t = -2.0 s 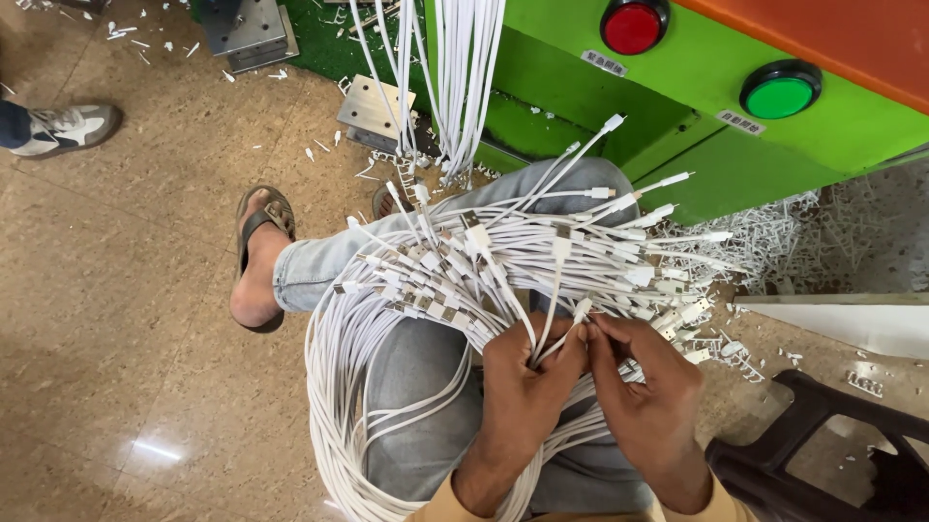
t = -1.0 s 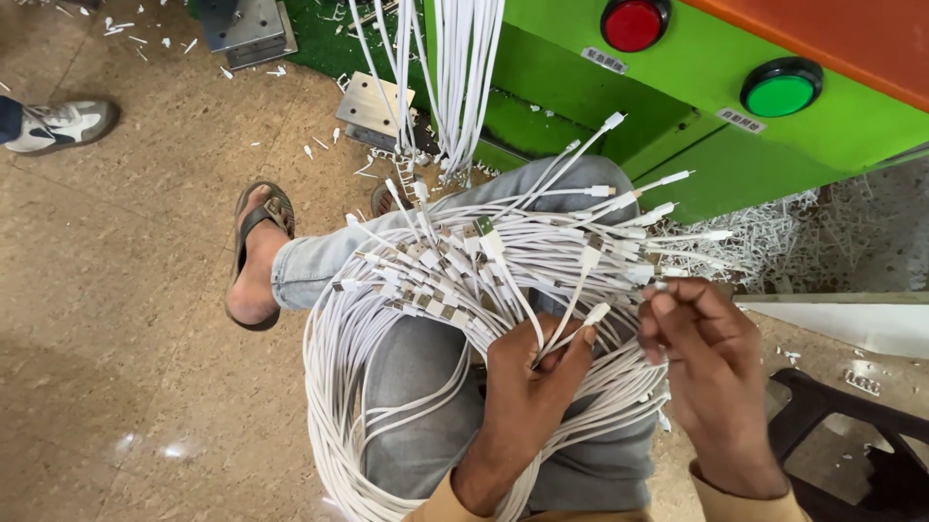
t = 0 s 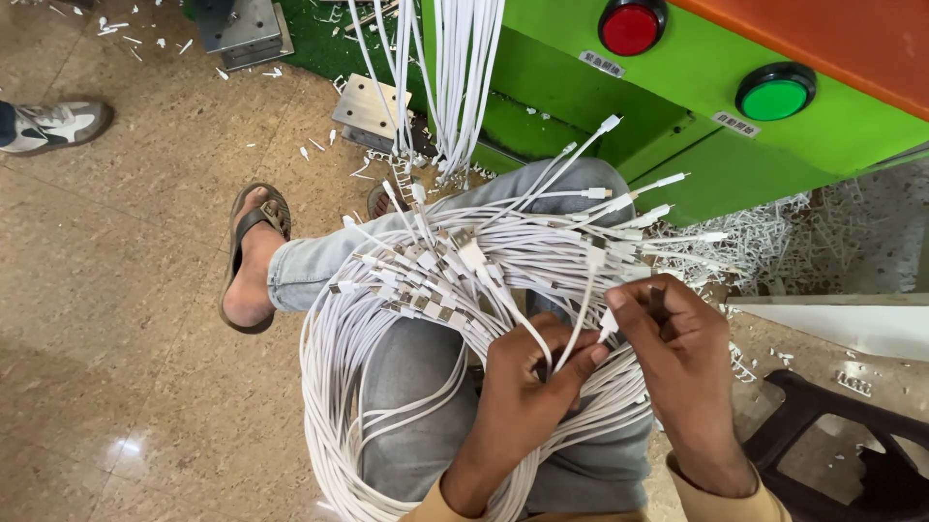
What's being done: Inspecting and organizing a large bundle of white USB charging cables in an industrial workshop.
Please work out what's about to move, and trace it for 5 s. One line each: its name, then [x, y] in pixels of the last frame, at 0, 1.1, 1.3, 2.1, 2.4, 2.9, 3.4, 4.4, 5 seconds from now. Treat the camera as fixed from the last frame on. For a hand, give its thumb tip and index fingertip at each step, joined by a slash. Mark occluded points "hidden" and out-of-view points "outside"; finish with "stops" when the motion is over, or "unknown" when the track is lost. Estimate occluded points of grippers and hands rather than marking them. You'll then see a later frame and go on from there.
small bunch of white USB cables: [605, 328] [578, 300] stops
left hand: [601, 354]/[596, 345] [558, 319]/[567, 329] [558, 319]/[569, 327] [560, 320]/[571, 329] [559, 320]/[570, 329] [562, 321]/[571, 330] [560, 319]/[571, 331] stops
right hand: [617, 300]/[614, 305] [585, 335]/[578, 305] [586, 335]/[578, 308] [591, 324]/[579, 308] [586, 331]/[575, 312] [590, 323]/[578, 302] [594, 322]/[579, 311] [594, 320]/[580, 310] [588, 331]/[578, 328]

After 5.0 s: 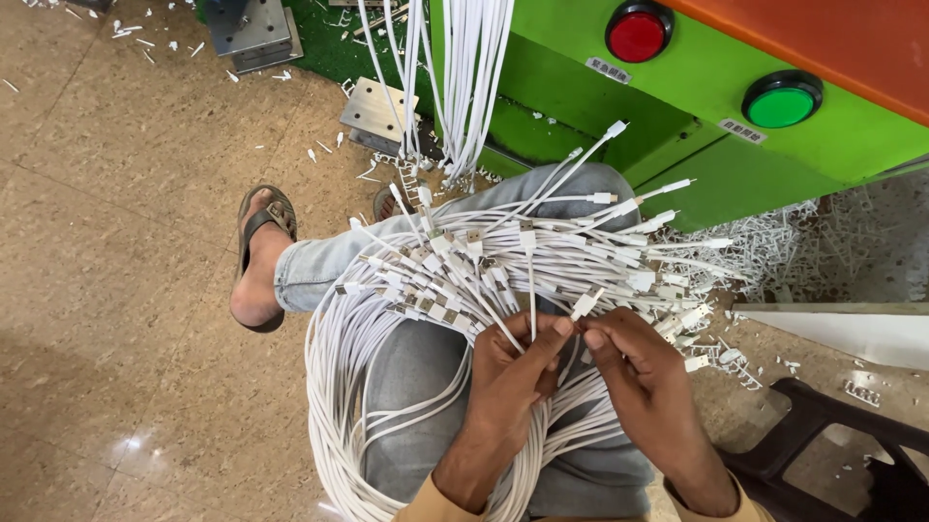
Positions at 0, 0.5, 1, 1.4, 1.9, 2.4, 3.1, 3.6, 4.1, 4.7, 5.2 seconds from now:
left hand: [560, 324]/[566, 338] [560, 324]/[568, 336] [575, 327]/[584, 329] [574, 324]/[588, 331] [583, 334]/[595, 318] [569, 324]/[583, 325] [570, 324]/[582, 321] [571, 324]/[584, 322] [572, 325]/[584, 328] [578, 326]/[591, 325] [580, 331]/[598, 348]
right hand: [590, 336]/[580, 333] [595, 336]/[585, 338] [619, 313]/[600, 303] [641, 308]/[613, 285] [616, 317]/[594, 308] [628, 315]/[611, 318] [605, 321]/[594, 316] [607, 320]/[596, 312] [600, 325]/[592, 322] [665, 322]/[642, 325] [628, 326]/[622, 310]

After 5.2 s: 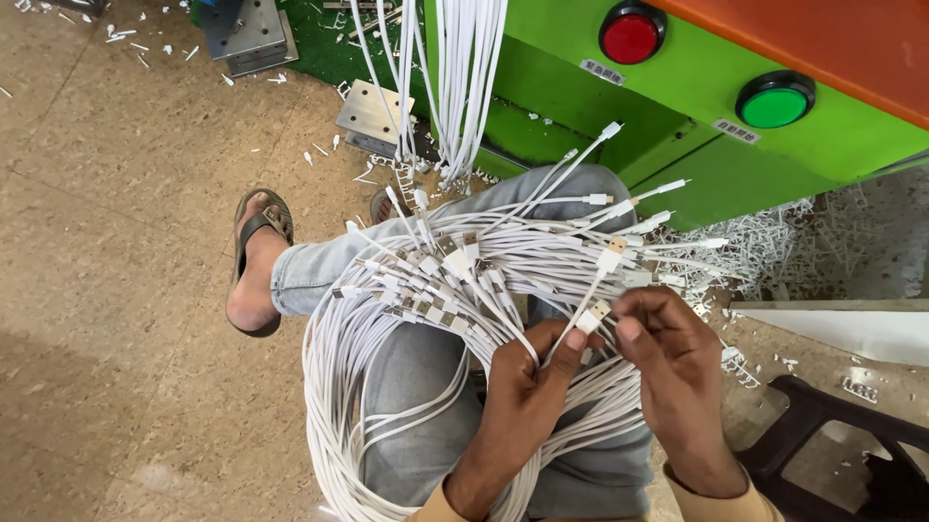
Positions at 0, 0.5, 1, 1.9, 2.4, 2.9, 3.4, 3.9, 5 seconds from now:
left hand: [578, 332]/[597, 349] [576, 335]/[595, 346] [560, 324]/[586, 347] [573, 331]/[585, 340] [579, 339]/[577, 351] [572, 344]/[577, 358] [562, 335]/[574, 348] [578, 347]/[583, 351] [575, 341]/[584, 353]
right hand: [627, 327]/[621, 310] [623, 319]/[609, 325] [629, 332]/[613, 335] [606, 336]/[602, 325] [606, 341]/[608, 322] [629, 335]/[631, 320] [606, 335]/[603, 310] [620, 360]/[609, 348] [640, 345]/[628, 342]

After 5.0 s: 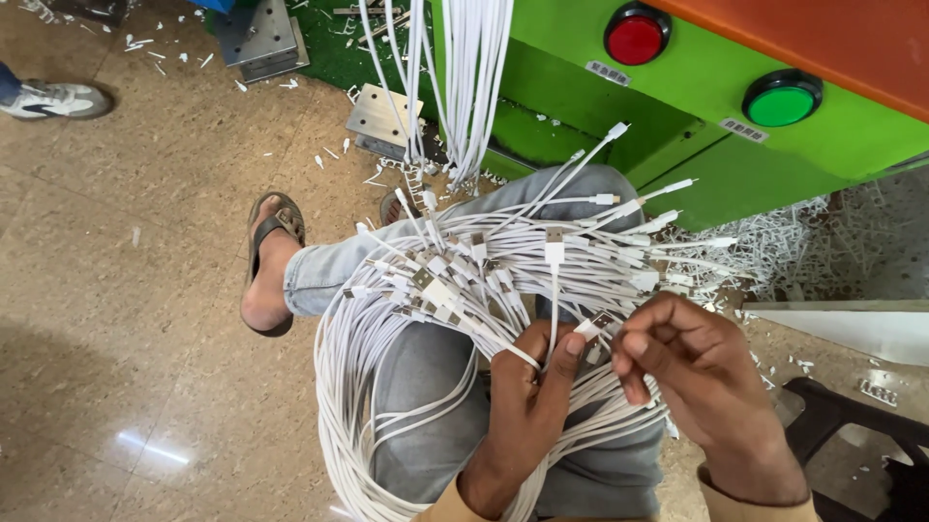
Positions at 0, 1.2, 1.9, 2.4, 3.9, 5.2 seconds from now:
small bunch of white USB cables: [585, 331] [592, 333] [590, 336] [596, 331] [592, 311] [588, 310]
left hand: [576, 337]/[586, 349] [585, 340]/[591, 350] [583, 348]/[583, 363] [586, 343]/[591, 346] [579, 329]/[587, 325] [577, 319]/[583, 336]
right hand: [642, 341]/[630, 339] [688, 360]/[672, 380] [708, 351]/[693, 377] [603, 300]/[594, 308] [695, 346]/[679, 348] [626, 305]/[623, 311]

